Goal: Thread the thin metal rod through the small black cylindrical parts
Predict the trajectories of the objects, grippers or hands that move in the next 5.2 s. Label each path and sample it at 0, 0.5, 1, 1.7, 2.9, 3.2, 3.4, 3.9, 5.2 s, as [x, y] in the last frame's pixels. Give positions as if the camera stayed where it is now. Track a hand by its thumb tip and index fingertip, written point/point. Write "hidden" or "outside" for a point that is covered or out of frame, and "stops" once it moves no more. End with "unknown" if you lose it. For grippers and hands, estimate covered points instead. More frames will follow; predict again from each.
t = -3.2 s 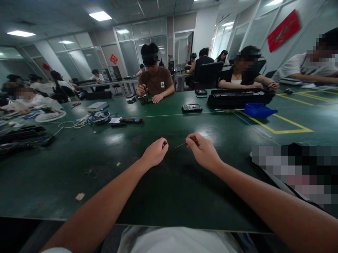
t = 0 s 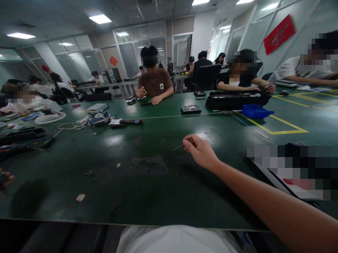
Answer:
black cylindrical part with silver rim: hidden hidden hidden [163, 141] [166, 146] [167, 147] stops
right hand: [185, 142]/[183, 143] [184, 142]/[182, 144] [184, 142]/[182, 144] [184, 140]/[184, 140] [186, 141]/[184, 139] [185, 143]/[183, 141] [184, 144]/[185, 144] [188, 141]/[184, 137] [188, 133]/[187, 138]

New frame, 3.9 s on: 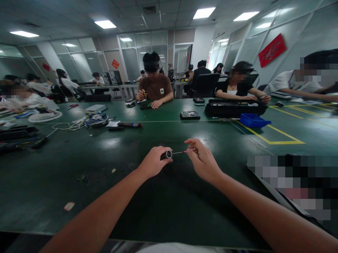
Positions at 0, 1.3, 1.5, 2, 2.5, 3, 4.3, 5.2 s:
right hand: [188, 148]/[184, 144] [189, 140]/[187, 145] [188, 142]/[186, 145] [187, 142]/[185, 147] [186, 143]/[184, 147] [186, 144]/[185, 149] stops

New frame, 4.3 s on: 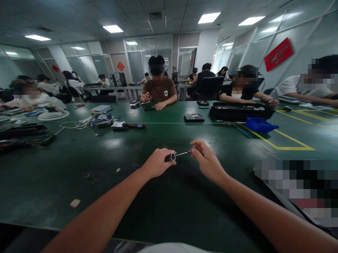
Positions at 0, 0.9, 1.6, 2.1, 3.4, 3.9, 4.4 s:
right hand: [192, 149]/[190, 145] [192, 149]/[189, 152] [192, 149]/[190, 149] [197, 143]/[194, 148] [191, 147]/[189, 149] stops

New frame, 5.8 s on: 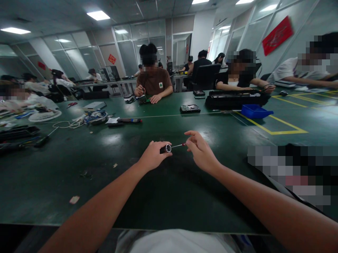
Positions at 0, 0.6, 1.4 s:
right hand: [187, 140]/[184, 135] [188, 136]/[186, 139] [186, 139]/[184, 142]

